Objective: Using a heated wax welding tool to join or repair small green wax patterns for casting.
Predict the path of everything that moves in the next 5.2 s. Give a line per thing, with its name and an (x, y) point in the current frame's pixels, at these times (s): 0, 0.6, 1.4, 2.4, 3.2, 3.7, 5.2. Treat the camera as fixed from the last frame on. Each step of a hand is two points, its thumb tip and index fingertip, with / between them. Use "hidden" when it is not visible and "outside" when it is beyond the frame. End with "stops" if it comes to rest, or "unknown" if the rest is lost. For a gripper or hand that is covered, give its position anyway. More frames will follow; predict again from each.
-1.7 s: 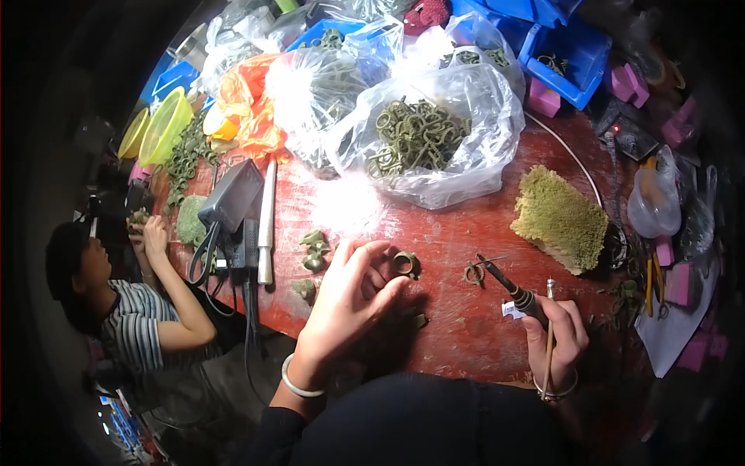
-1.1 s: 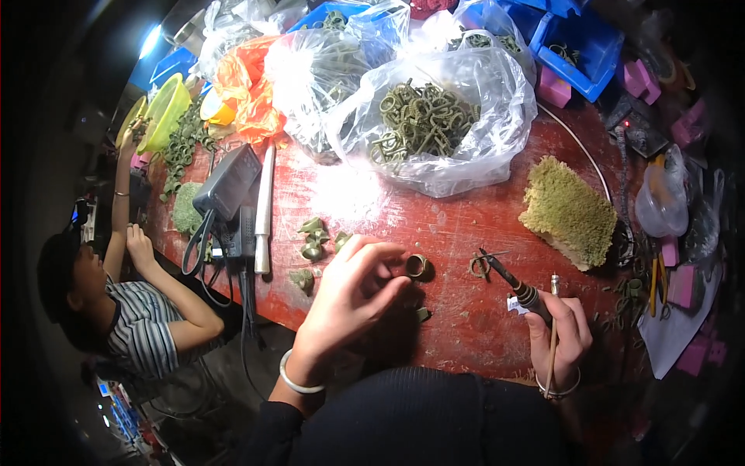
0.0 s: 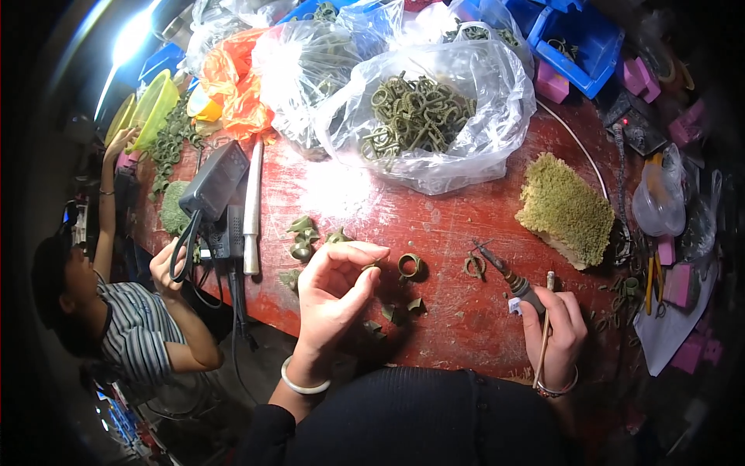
wax welding iron: (517, 283) (516, 284) (481, 276) (470, 288) (470, 290) (470, 293) (480, 287)
wooden-handled craft knife: (545, 329) (546, 328) (522, 321) (517, 319) (517, 318) (516, 317) (525, 315)
small green wax fragment: (372, 268) (381, 265) (400, 268) (408, 263) (408, 263) (408, 263) hidden
left hand: (375, 271)/(368, 260) (376, 272)/(383, 252) (393, 281)/(389, 265) (397, 282)/(400, 269) unknown
right hand: (522, 306)/(537, 289) (523, 306)/(536, 290) (486, 307)/(495, 290) (485, 315)/(498, 289) (483, 317)/(497, 290) (485, 319)/(499, 293) (493, 313)/(507, 288)

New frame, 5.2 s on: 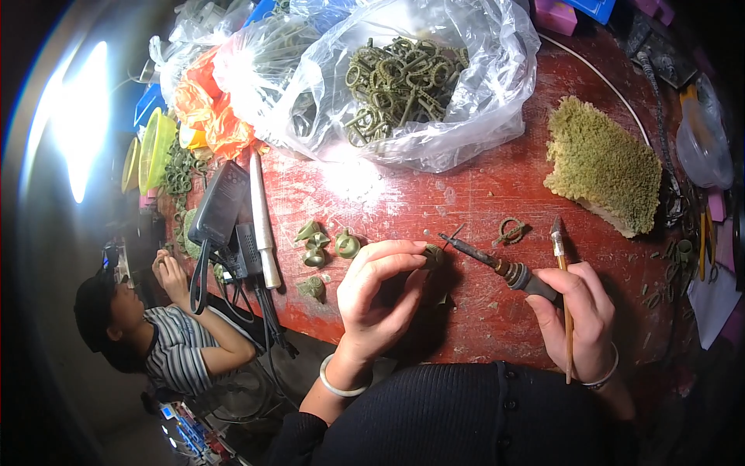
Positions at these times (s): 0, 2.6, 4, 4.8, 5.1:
wax welding iron: (512, 271) (511, 273) (515, 270) (557, 267) (557, 267)
wooden-handled craft knife: (566, 301) (565, 300) (569, 302) (599, 305) (599, 305)
right hand: (530, 299)/(543, 271) (529, 301)/(541, 273) (533, 299)/(547, 269) (572, 295)/(584, 274) (575, 297)/(584, 276)

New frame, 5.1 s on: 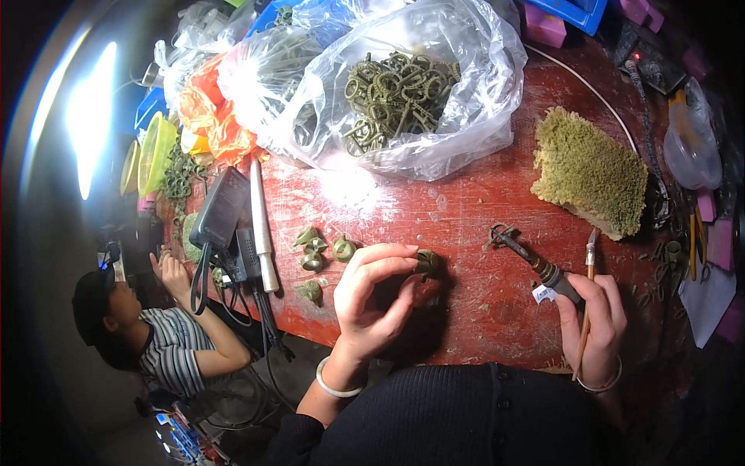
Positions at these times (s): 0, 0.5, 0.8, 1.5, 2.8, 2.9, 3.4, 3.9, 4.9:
wax welding iron: (546, 270) (542, 270) (550, 268) (550, 269) (549, 270) (549, 270) (548, 269) (533, 288) (525, 277)
wooden-handled craft knife: (588, 306) (585, 304) (591, 305) (589, 304) (589, 305) (589, 305) (589, 305) (580, 311) (573, 306)
green wax ring: (426, 263) (425, 263) (425, 263) hidden (427, 264) (428, 263) (426, 264) (446, 272) (417, 261)
right hand: (564, 299)/(572, 278) (558, 297)/(570, 274) (563, 294)/(576, 275) (562, 294)/(575, 273) (560, 296)/(575, 274) (562, 296)/(575, 275) (561, 295)/(576, 274) (541, 313)/(558, 286) (536, 303)/(553, 276)

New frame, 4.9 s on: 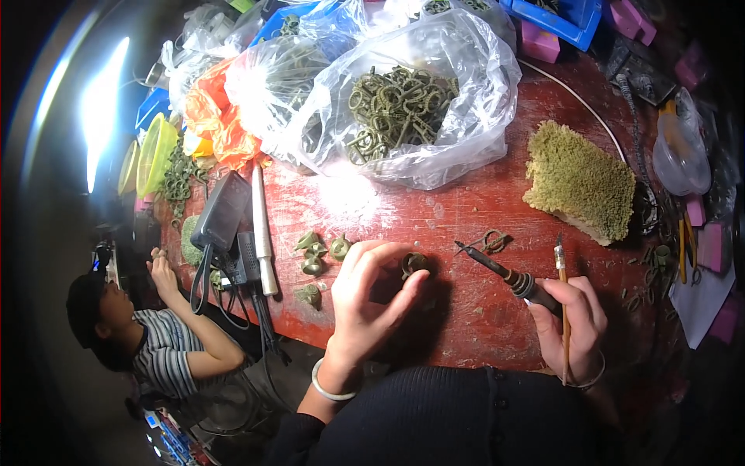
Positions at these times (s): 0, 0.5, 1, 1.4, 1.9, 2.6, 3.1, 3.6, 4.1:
wax welding iron: (518, 281) (517, 279) (516, 280) (517, 281) (516, 280) (512, 281) (511, 282) (508, 281) (496, 284)
wooden-handled craft knife: (565, 309) (564, 306) (564, 308) (564, 308) (563, 306) (559, 308) (559, 307) (556, 309) (546, 308)
green wax ring: (414, 266) (413, 265) (415, 268) (435, 281) (422, 263) (425, 261) (417, 255) stops
left hand: (418, 274)/(406, 247) (398, 272)/(392, 250) (418, 285)/(412, 249) (432, 299)/(432, 267) (406, 283)/(403, 254) (404, 284)/(402, 262) (411, 280)/(400, 258) (410, 274)/(401, 254) (401, 273)/(395, 254)
right hand: (529, 306)/(545, 280) (529, 307)/(545, 279) (529, 308)/(543, 280) (531, 307)/(545, 280) (529, 306)/(544, 279) (526, 306)/(539, 279) (526, 307)/(539, 280) (524, 307)/(537, 282) (511, 308)/(526, 281)

